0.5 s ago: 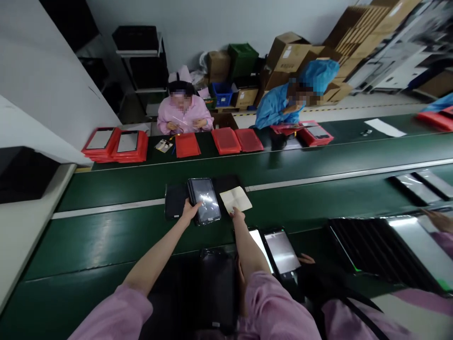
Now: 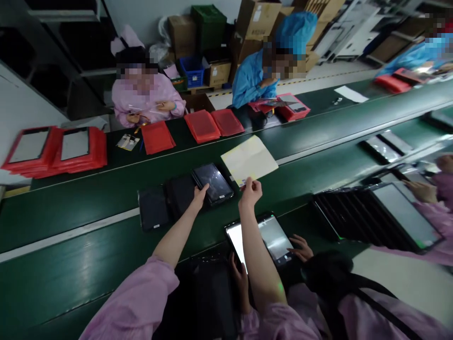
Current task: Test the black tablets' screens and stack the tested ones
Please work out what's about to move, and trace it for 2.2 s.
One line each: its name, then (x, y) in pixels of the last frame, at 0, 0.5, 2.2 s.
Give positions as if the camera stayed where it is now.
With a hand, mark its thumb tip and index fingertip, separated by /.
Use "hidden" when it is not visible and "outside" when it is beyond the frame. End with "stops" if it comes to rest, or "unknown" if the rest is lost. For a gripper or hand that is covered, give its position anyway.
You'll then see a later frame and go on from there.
pale yellow paper sheet: (249, 161) (221, 181) (216, 178)
right hand: (248, 178)/(247, 184) (221, 189)/(222, 193) unknown

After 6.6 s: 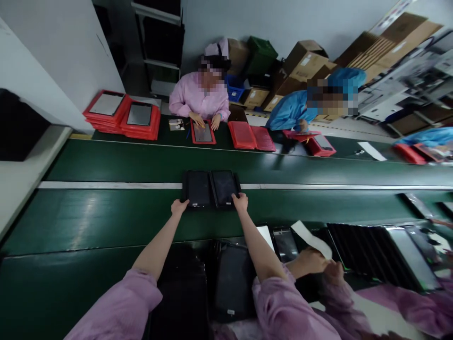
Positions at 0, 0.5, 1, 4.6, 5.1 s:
small stack of black tablets: (197, 189) (196, 190) (143, 206) hidden hidden
small stack of black tablets: (224, 188) (222, 191) (189, 191) hidden hidden
left hand: (191, 199)/(185, 199) (190, 198)/(185, 197) (133, 223)/(133, 222) unknown
right hand: (228, 194)/(230, 192) (225, 200)/(227, 200) (199, 199)/(203, 198) unknown

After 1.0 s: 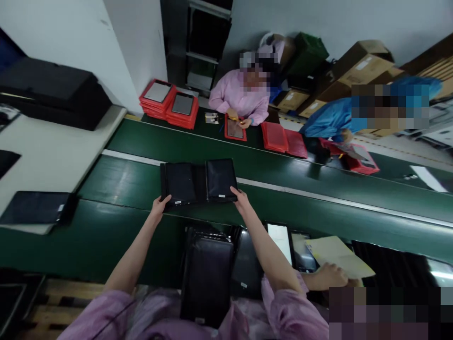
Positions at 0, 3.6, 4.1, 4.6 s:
black tablet with glossy screen: (208, 280) (208, 280) (208, 280) (210, 266)

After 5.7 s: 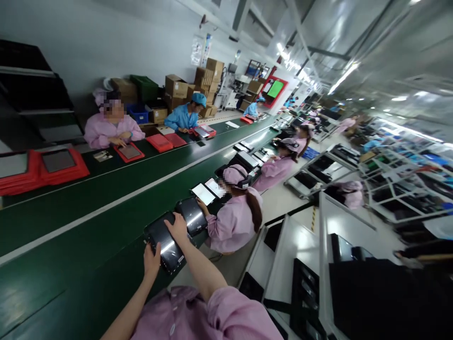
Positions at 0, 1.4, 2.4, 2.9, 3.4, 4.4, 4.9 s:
black tablet with glossy screen: (167, 242) (173, 235) stops
left hand: (158, 242)/(154, 240) (162, 243)/(160, 240) (162, 240)/(157, 239) (157, 242)/(156, 244) (158, 245)/(160, 251) (158, 243)/(160, 248) (158, 242)/(160, 246)
right hand: (166, 219)/(173, 212) (173, 215)/(179, 211) (186, 237)/(187, 225) unknown

